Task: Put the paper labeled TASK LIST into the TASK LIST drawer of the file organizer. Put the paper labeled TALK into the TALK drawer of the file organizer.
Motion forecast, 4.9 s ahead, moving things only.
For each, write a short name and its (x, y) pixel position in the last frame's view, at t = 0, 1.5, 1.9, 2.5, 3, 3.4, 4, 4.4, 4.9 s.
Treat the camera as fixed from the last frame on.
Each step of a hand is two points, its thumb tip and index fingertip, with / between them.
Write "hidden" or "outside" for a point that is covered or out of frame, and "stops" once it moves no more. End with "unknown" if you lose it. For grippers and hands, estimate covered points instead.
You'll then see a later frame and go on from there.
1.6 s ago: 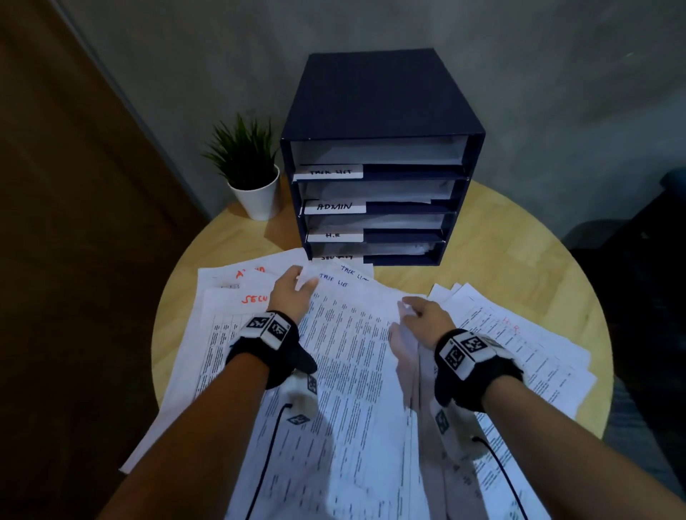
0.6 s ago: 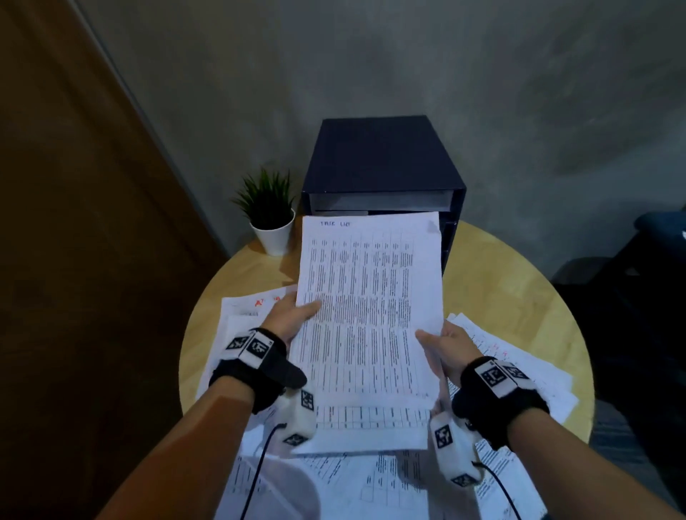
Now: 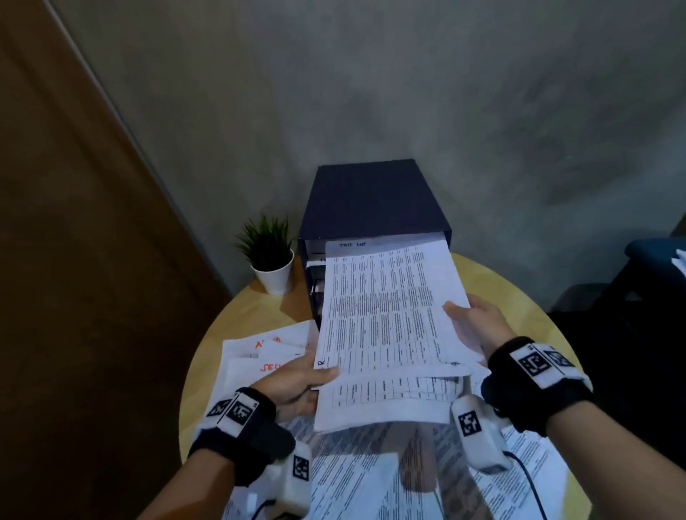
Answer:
papers with blue TASK LIST heading: (388, 325) (375, 261) (378, 253) (383, 245) (374, 242) stops
papers with blue TASK LIST heading: (343, 466) (343, 466) (343, 466) (343, 466) (343, 466) (343, 466) (343, 466) (339, 426) (338, 417)
left hand: (341, 374)/(350, 353) (330, 271)/(337, 278) (329, 268)/(329, 271) (339, 255)/(333, 255) (334, 290)/(346, 250) (331, 301)/(331, 260) (305, 397)/(289, 385) (300, 403)/(290, 389) (298, 384)/(298, 389)
right hand: (445, 310)/(444, 303) (443, 263)/(438, 254) (424, 265)/(438, 249) (396, 278)/(403, 256) (402, 289)/(402, 255) (403, 301)/(405, 260) (394, 384)/(400, 369) (392, 396)/(399, 385) (402, 391)/(409, 369)

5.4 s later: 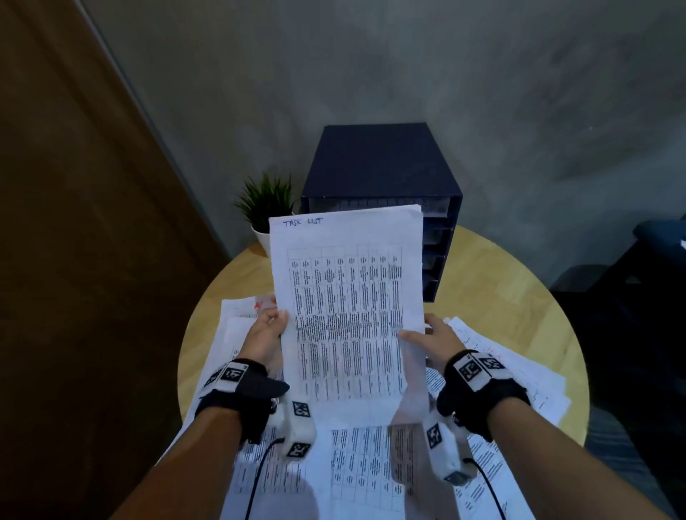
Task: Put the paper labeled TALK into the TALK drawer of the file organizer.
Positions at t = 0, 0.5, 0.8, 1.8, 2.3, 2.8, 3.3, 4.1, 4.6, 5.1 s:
papers with blue TASK LIST heading: (348, 316) (371, 320) (381, 287) (378, 231) (383, 210) stops
left hand: (285, 314)/(289, 315) (306, 299)/(307, 294) (316, 255)/(317, 249) (338, 248)/(346, 253) (341, 220)/(351, 224) (349, 212)/(350, 206) (383, 234)/(381, 215) (381, 234)/(372, 213) (329, 317)/(333, 310) (262, 371)/(255, 362)
right hand: (396, 333)/(406, 320) (420, 330)/(417, 324) (436, 280)/(431, 275) (436, 242)/(431, 225) (419, 239)/(417, 227) (407, 244)/(415, 217) (414, 253)/(418, 219) (417, 264)/(421, 223) (391, 317)/(388, 302) (329, 360)/(327, 362)

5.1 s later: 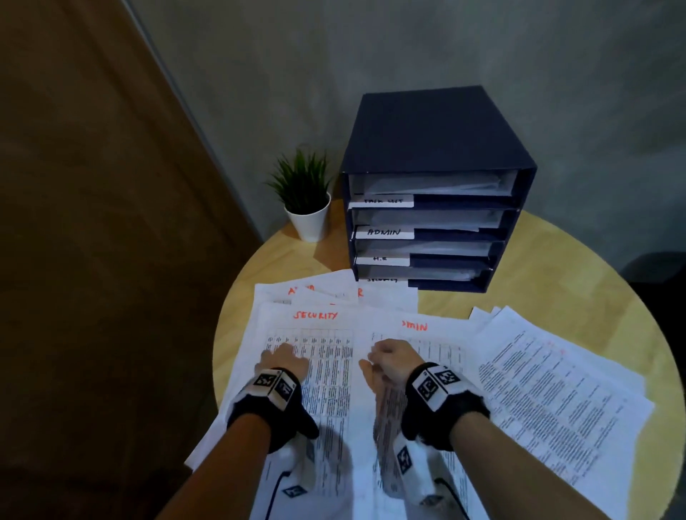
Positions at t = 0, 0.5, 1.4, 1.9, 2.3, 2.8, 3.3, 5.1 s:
papers with red SECURITY heading: (311, 397) (296, 391) (319, 373) (396, 370) (425, 408) (437, 373) (420, 355) (427, 272)
left hand: (297, 362)/(289, 350) (286, 382)/(285, 350) (263, 253)/(273, 258) (344, 332)/(331, 327) (364, 375)/(345, 368) (375, 397)/(351, 370) (354, 369)/(347, 346) (361, 289)/(366, 295)
right hand: (369, 354)/(366, 356) (349, 365)/(353, 347) (378, 347)/(380, 335) (444, 346)/(445, 349) (472, 380)/(472, 372) (490, 343)/(489, 361) (478, 338)/(470, 340) (464, 295)/(464, 286)

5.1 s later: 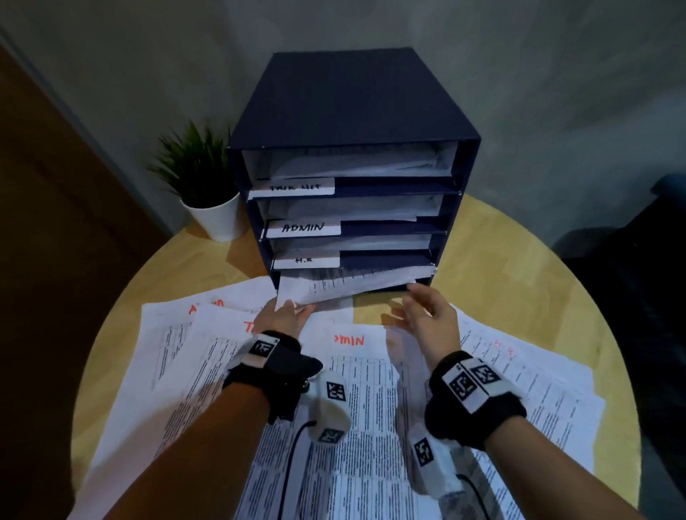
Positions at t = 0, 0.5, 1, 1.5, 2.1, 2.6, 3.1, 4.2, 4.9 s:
papers with red SECURITY heading: (354, 282) (360, 277) (365, 273) (362, 278) stops
papers with red TASK heading: (209, 391) (209, 391) (209, 391) (209, 391) (209, 391) (240, 435) (260, 451) (362, 439) (372, 366)
right hand: (405, 299)/(404, 287) (394, 301)/(395, 286) (364, 316)/(373, 291) (364, 320)/(369, 305) (402, 329)/(391, 317) (392, 390)/(381, 389) (354, 412)/(356, 390) (436, 444)/(428, 422) (453, 377)/(435, 355)

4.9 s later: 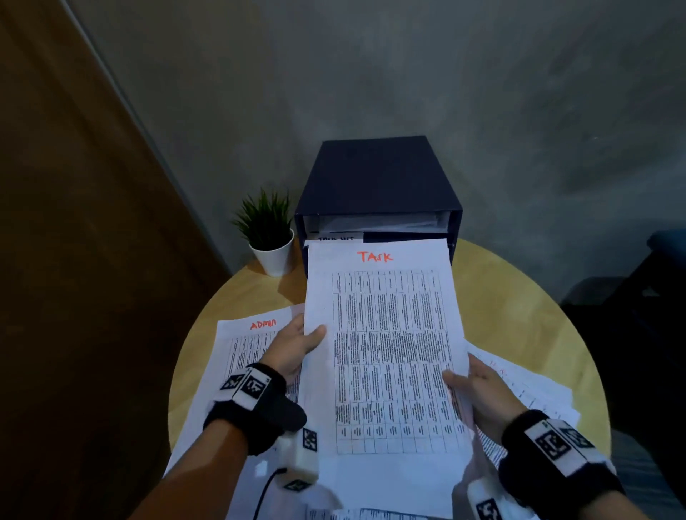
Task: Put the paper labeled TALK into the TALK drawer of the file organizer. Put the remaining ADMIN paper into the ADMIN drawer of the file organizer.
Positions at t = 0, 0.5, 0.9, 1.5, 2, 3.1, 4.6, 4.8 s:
papers with red TASK heading: (386, 365) (390, 300) (376, 265) (384, 242) (377, 231) (377, 223) stops
papers with red ADMIN heading: (375, 430) (375, 430) (375, 430) (375, 430) (375, 430) (375, 430) (399, 389) (402, 376)
left hand: (321, 331)/(322, 317) (330, 294)/(343, 293) (316, 293)/(316, 284) (338, 268)/(349, 278) (373, 242)/(379, 249) (349, 259)/(348, 276) (338, 379)/(311, 352) (351, 358)/(345, 337)
right hand: (445, 376)/(433, 361) (449, 289)/(439, 277) (429, 273)/(428, 272) (436, 264)/(457, 246) (424, 266)/(431, 237) (402, 330)/(404, 306) (462, 349)/(454, 330) (464, 327)/(456, 312)

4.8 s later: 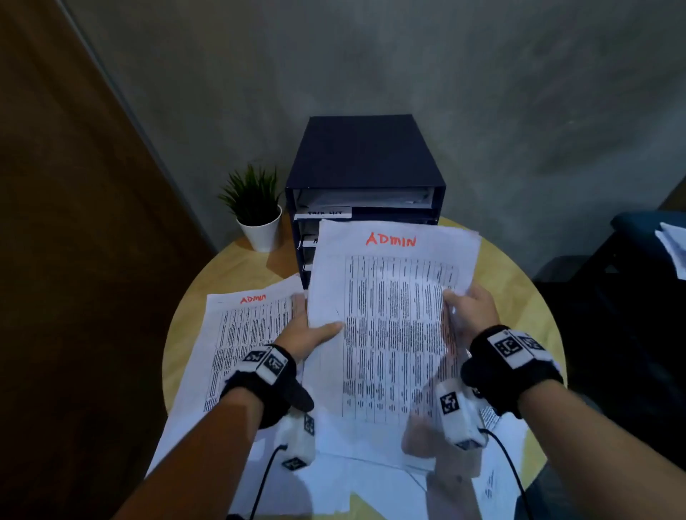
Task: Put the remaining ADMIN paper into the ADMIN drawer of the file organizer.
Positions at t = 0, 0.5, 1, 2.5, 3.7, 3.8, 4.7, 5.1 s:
papers with red ADMIN heading: (388, 338) (375, 314) (394, 382) (366, 256) (382, 231) (382, 231) (364, 228) (364, 228)
papers with faint red H.R. heading: (488, 440) (488, 440) (488, 440) (488, 440) (488, 440) (488, 440) (488, 440) (477, 389)
left hand: (341, 324)/(334, 306) (324, 293)/(319, 289) (338, 412)/(333, 402) (317, 284)/(320, 278) (357, 235)/(369, 242) (355, 235)/(362, 244) (391, 371)/(387, 362) (396, 396)/(382, 370)
right hand: (445, 295)/(437, 282) (420, 330)/(421, 332) (442, 379)/(455, 385) (414, 278)/(424, 259) (401, 271)/(406, 243) (402, 270)/(408, 240) (435, 382)/(431, 370) (448, 387)/(452, 392)

